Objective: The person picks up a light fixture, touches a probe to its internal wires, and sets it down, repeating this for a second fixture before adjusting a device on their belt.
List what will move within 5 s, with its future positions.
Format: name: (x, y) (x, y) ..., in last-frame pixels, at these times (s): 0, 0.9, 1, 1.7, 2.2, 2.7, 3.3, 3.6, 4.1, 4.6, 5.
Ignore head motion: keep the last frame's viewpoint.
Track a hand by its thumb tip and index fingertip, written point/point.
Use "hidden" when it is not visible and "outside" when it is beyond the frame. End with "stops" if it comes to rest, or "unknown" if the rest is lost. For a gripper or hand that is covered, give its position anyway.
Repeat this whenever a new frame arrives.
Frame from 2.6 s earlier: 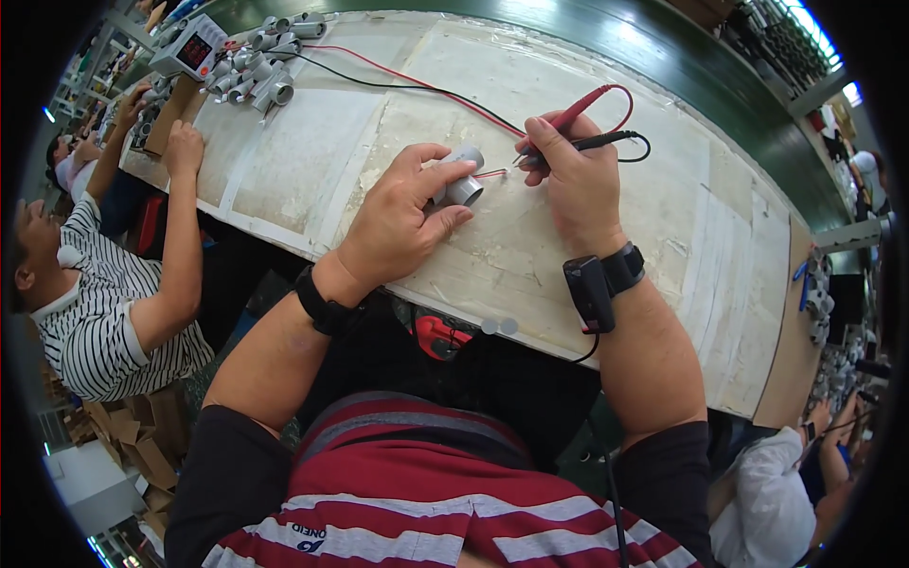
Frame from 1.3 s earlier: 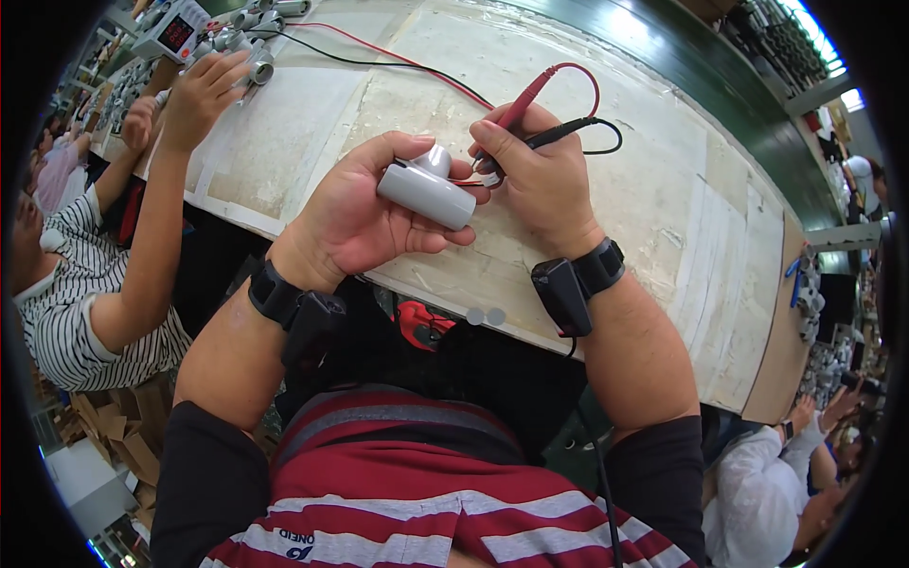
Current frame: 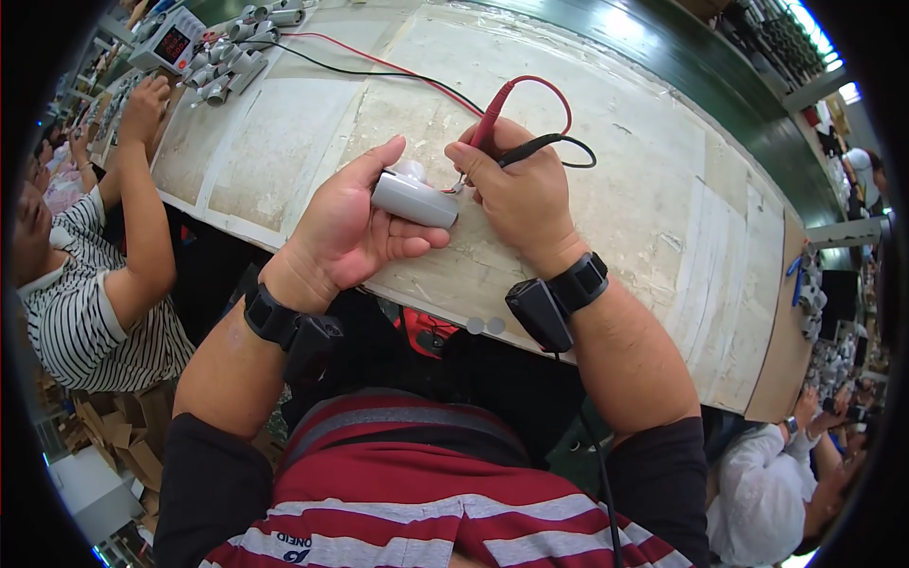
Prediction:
red and black test probes: (494, 139) (498, 139) (497, 139) (505, 147) (527, 141) (513, 136) (525, 150) (544, 151) (565, 140) (595, 123) (568, 128)
grey cylindrical light fixture: (415, 196) (433, 182) (433, 186) (443, 194) (262, 121) (242, 118) (222, 116) stops
left hand: (391, 139)/(438, 186) (441, 206)/(420, 160) (441, 207)/(422, 161) (445, 212)/(439, 171) (268, 112)/(277, 116) (248, 148)/(235, 127) (309, 183)/(305, 165) (318, 179)/(311, 160) (333, 174)/(325, 163) (346, 165)/(341, 156) (328, 173)/(322, 158)
right hand: (453, 149)/(461, 149) (457, 147)/(465, 147) (457, 147)/(465, 146) (468, 149)/(472, 150) (500, 123)/(499, 127) (482, 132)/(479, 141) (488, 154)/(493, 157) (506, 149)/(509, 146) (535, 129)/(537, 135) (572, 110)/(570, 117) (539, 113)/(540, 122)

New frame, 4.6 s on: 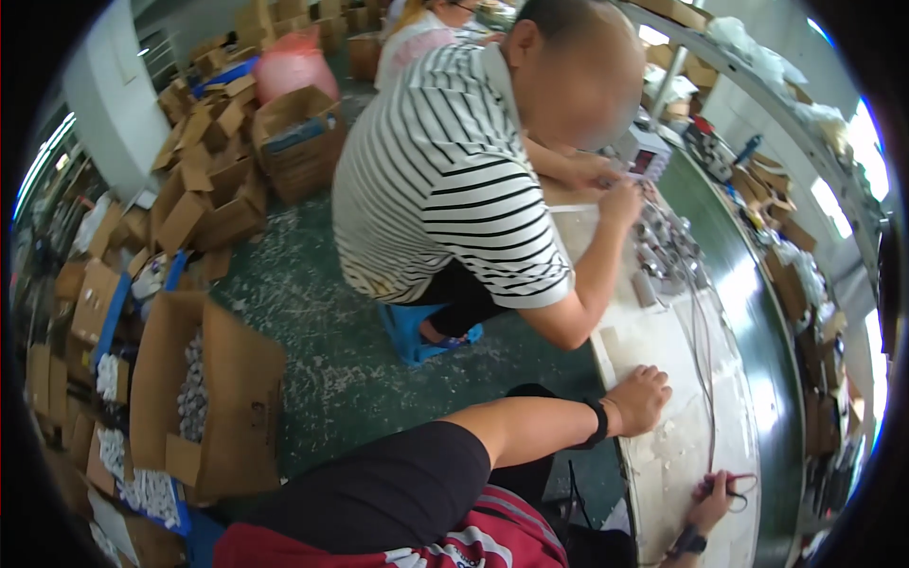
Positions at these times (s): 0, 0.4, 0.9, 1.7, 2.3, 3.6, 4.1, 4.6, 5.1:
red and black test probes: (726, 486) (718, 480) (715, 482) (710, 459) (716, 459) (705, 479) stops
grey cylindrical light fixture: hidden hidden hidden outside (734, 566) (693, 464) stops
left hand: (658, 410)/(659, 401) (648, 401)/(653, 391) (644, 401)/(649, 390) outside outside/(732, 553) (680, 479)/(685, 447) (675, 481)/(683, 448) stops
right hand: (725, 473)/(720, 474) (717, 464)/(712, 467) (714, 466)/(708, 469) (705, 456)/(700, 460) (706, 473)/(700, 460) (700, 466)/(697, 465) (694, 464)/(693, 466) unknown

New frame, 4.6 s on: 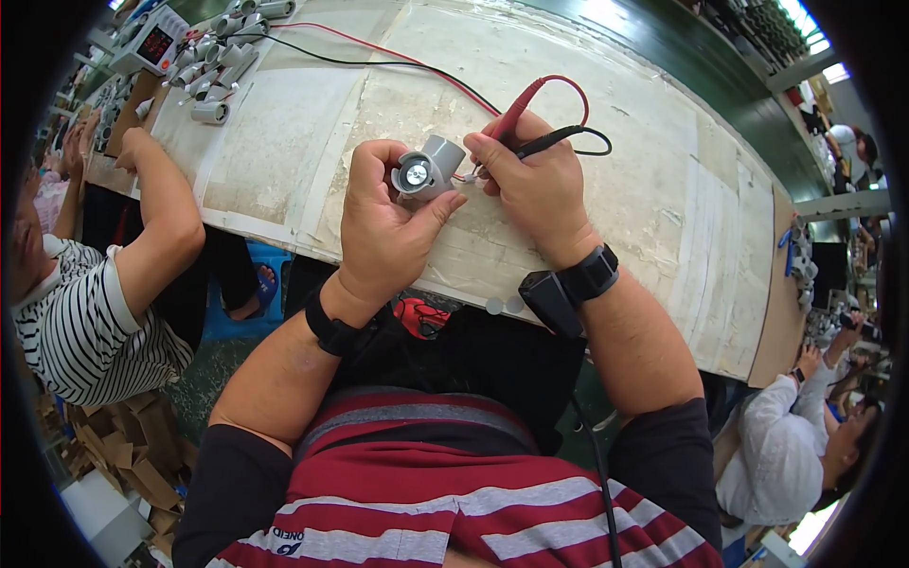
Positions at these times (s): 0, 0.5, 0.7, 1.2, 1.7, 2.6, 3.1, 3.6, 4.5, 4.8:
red and black test probes: (513, 136) (513, 136) (514, 136) (554, 124) (544, 118) (484, 108) (493, 111) (505, 115) (510, 133) (490, 126)
grey cylindrical light fixture: (428, 168) (428, 165) (429, 164) (356, 114) hidden hidden hidden hidden hidden hidden
left hand: (459, 196)/(411, 158) (459, 197)/(414, 158) (460, 195)/(415, 156) (382, 135)/(345, 104) (289, 118)/(259, 87) (343, 181)/(342, 135) (337, 179)/(336, 140) (346, 181)/(343, 141) (336, 190)/(338, 180) (327, 186)/(328, 177)

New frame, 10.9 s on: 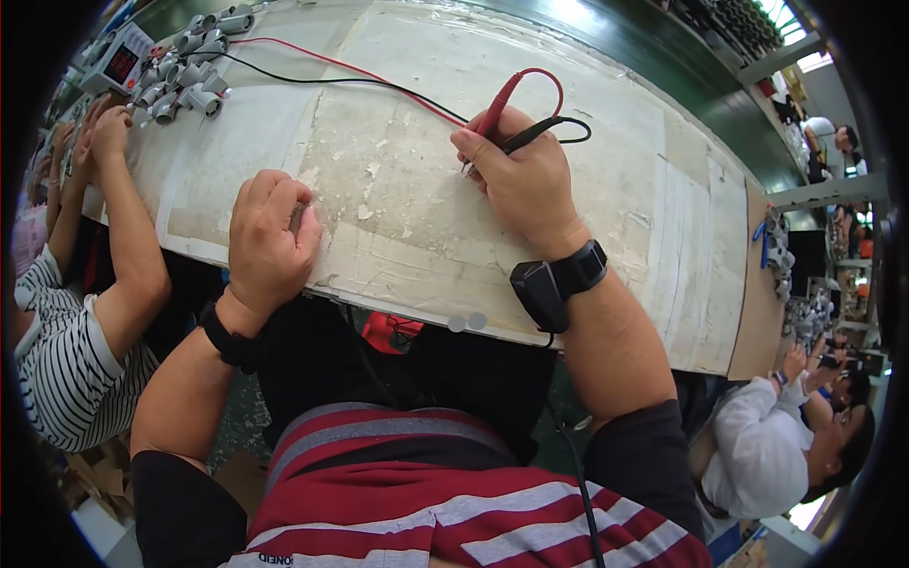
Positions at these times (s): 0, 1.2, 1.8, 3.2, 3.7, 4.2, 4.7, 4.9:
red and black test probes: (497, 133) (473, 116) (495, 121) (498, 143) (497, 144) (495, 146) (494, 148) (487, 147)
grey cylindrical light fixture: hidden (706, 201) (405, 124) (404, 168) stops
right hand: (460, 137)/(467, 140) (444, 126)/(455, 127) (474, 116)/(475, 120) (453, 143)/(458, 147) unknown

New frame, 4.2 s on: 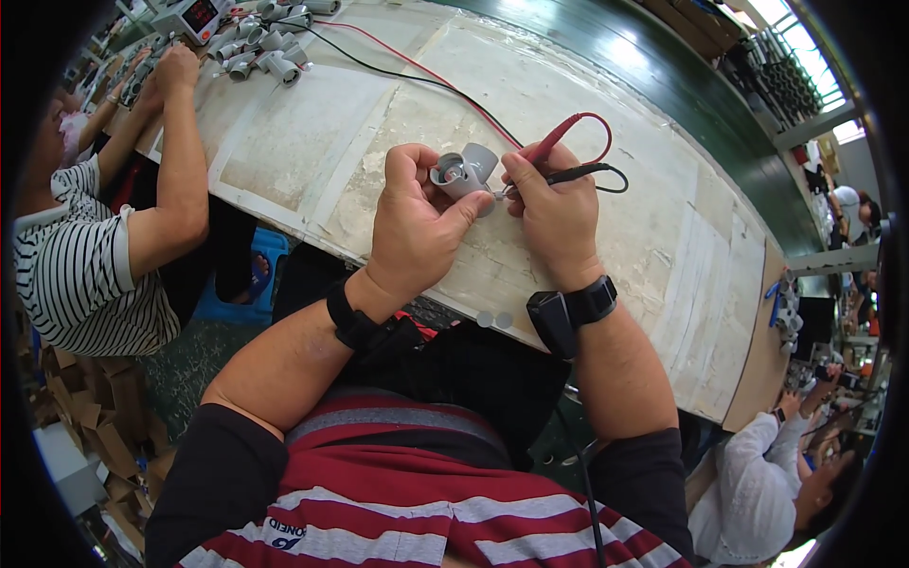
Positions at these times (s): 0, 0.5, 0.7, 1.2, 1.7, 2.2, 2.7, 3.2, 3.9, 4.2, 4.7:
red and black test probes: (546, 168) (544, 170) (538, 167) (563, 156) (535, 132) (512, 127) (502, 128) (503, 133) (506, 136) (507, 137) (519, 147)
grey cylindrical light fixture: (463, 170) (469, 175) (464, 171) (259, 121) hidden hidden hidden hidden hidden hidden hidden
left hand: (480, 199)/(444, 157) (479, 199)/(442, 162) (477, 195)/(443, 155) (211, 102)/(211, 113) (292, 136)/(288, 114) (323, 161)/(336, 129) (330, 166)/(341, 157) (328, 167)/(340, 157) unknown

